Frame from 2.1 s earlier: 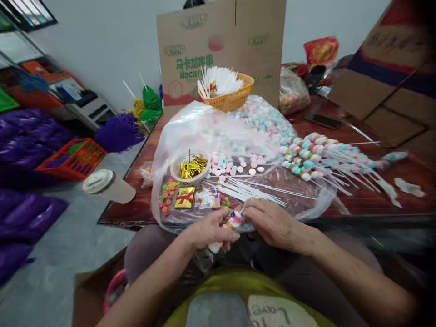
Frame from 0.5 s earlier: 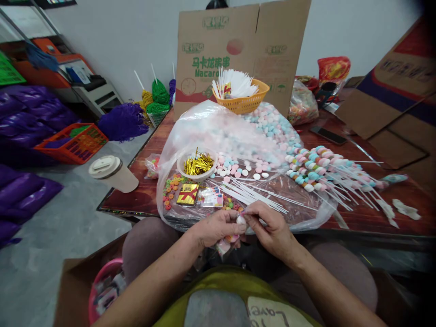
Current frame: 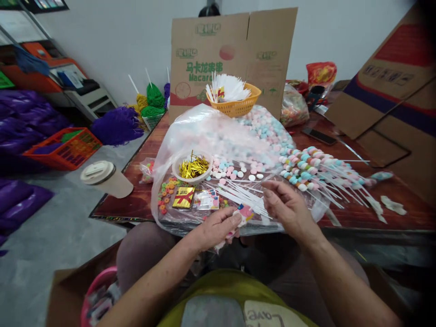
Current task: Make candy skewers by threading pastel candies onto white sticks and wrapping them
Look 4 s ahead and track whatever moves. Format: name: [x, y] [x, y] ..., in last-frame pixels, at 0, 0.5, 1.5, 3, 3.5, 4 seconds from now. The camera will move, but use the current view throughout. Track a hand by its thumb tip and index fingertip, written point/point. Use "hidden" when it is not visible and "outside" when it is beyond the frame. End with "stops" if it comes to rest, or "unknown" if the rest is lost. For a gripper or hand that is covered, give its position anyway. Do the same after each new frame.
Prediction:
pastel candy skewer in printed wrapper: [235, 223] [236, 222] [219, 236] [165, 213] [182, 211] [212, 225]
gold twist tie: hidden hidden hidden hidden [200, 182] [218, 204]
left hand: [245, 217]/[243, 225] [242, 215]/[239, 227] [234, 227]/[228, 235] [167, 193]/[171, 197] [186, 190]/[187, 192] [219, 204]/[217, 213]
right hand: [264, 193]/[259, 191] [244, 207]/[247, 218] [228, 218]/[228, 226] unknown

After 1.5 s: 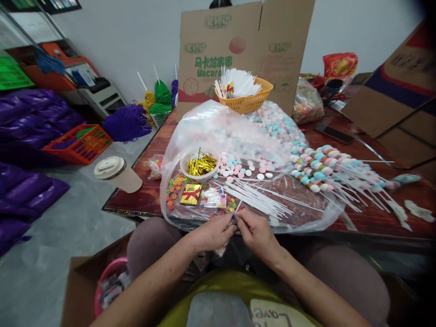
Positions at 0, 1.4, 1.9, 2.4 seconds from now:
pastel candy skewer in printed wrapper: [227, 234] [173, 209] [190, 208] [220, 224]
gold twist tie: hidden hidden [208, 180] [227, 202]
left hand: [243, 226]/[236, 234] [175, 190]/[179, 193] [194, 187]/[195, 189] [227, 202]/[226, 212]

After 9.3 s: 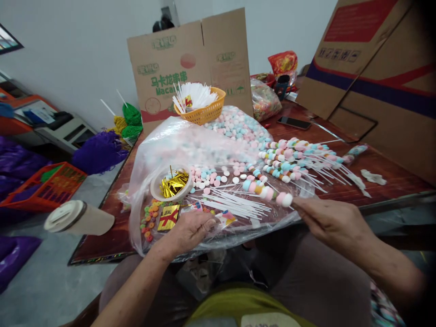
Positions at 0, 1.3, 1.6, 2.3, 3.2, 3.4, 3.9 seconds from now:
pastel candy skewer: [268, 193] [252, 231] [248, 234] [238, 230] [240, 228] [241, 232] [237, 230]
clear printed candy wrapper: [221, 220] [229, 228] [231, 233] [226, 232] [226, 230] [228, 237] [230, 230]
left hand: [214, 221]/[209, 233] [224, 224]/[221, 230] [235, 252]/[230, 230] [224, 244]/[220, 240] [230, 238]/[223, 226] [240, 268]/[230, 245] [234, 229]/[227, 228]
right hand: [298, 211]/[289, 207] [283, 235]/[274, 240] [277, 236]/[274, 242] [262, 227]/[263, 234] [267, 225]/[266, 229] [271, 228]/[262, 224] [257, 239]/[256, 244]

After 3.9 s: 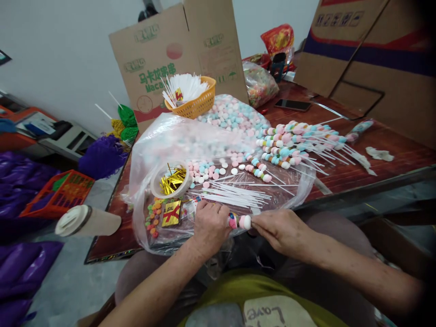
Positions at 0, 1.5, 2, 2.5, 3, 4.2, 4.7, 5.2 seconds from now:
pastel candy skewer: [236, 221] [230, 219] [234, 217] [234, 218] [232, 228] [212, 235] [207, 270] outside
clear printed candy wrapper: [230, 221] [223, 220] [228, 218] [229, 220] [226, 231] [212, 237] [207, 272] outside
left hand: [234, 220]/[226, 219] [240, 239]/[224, 219] [231, 221]/[231, 211] [246, 244]/[241, 201] [227, 262]/[225, 245] [215, 225]/[219, 231] [218, 243]/[220, 254] [239, 323]/outside
right hand: [256, 227]/[256, 232] [261, 220]/[265, 226] [266, 220]/[273, 226] [256, 216]/[264, 222] [266, 211]/[268, 217] [225, 215]/[221, 203] [210, 234]/[215, 241] [238, 294]/[223, 286]

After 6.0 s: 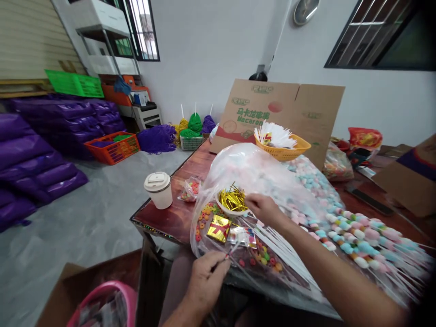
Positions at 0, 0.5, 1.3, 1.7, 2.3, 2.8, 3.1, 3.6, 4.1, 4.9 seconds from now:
pastel candy skewer: [219, 264] [218, 257] [241, 227] [264, 249] [299, 294] [303, 238] [289, 240] [393, 307] hidden hidden
clear printed candy wrapper: [218, 266] [218, 257] [241, 227] [264, 249] [299, 294] [303, 238] [289, 240] [393, 307] hidden hidden
gold twist tie: hidden [234, 186] [242, 189] [268, 228] [306, 280] hidden hidden hidden hidden hidden
left hand: [230, 263]/[231, 277] [223, 231]/[223, 240] [246, 208]/[241, 212] [272, 230]/[270, 238] [311, 283]/[300, 279] [282, 220]/[292, 228] [290, 250]/[294, 270] [341, 312]/[328, 315] [263, 260]/[262, 262] [266, 240]/[268, 236]
right hand: [243, 210]/[245, 218] [235, 199]/[235, 194] [243, 192]/[240, 195] [273, 231]/[264, 207] [317, 289]/[304, 291] [312, 256]/[306, 261] [303, 257]/[302, 269] [383, 313]/[370, 301] [307, 260]/[315, 277] [277, 234]/[270, 234]

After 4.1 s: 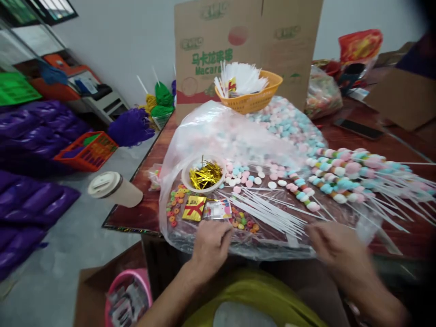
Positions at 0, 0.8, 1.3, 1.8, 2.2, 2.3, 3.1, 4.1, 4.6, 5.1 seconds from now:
pastel candy skewer: [304, 197] [304, 197] [304, 197] [302, 197] [315, 212] [346, 191] [306, 217] [295, 228] [282, 235] [263, 236]
clear printed candy wrapper: hidden [231, 209] [269, 230] [268, 208] [266, 216] [272, 220] [259, 217] [270, 222] [267, 231] [262, 235]
left hand: [231, 233]/[233, 233] [233, 213]/[236, 207] [265, 235]/[255, 234] [250, 215]/[255, 216] [245, 218]/[251, 218] [250, 222]/[256, 222] [239, 221]/[246, 220] [255, 224]/[256, 221] [268, 247]/[263, 217] [286, 263]/[274, 244]
right hand: [275, 221]/[286, 234] [241, 205]/[235, 206] unknown

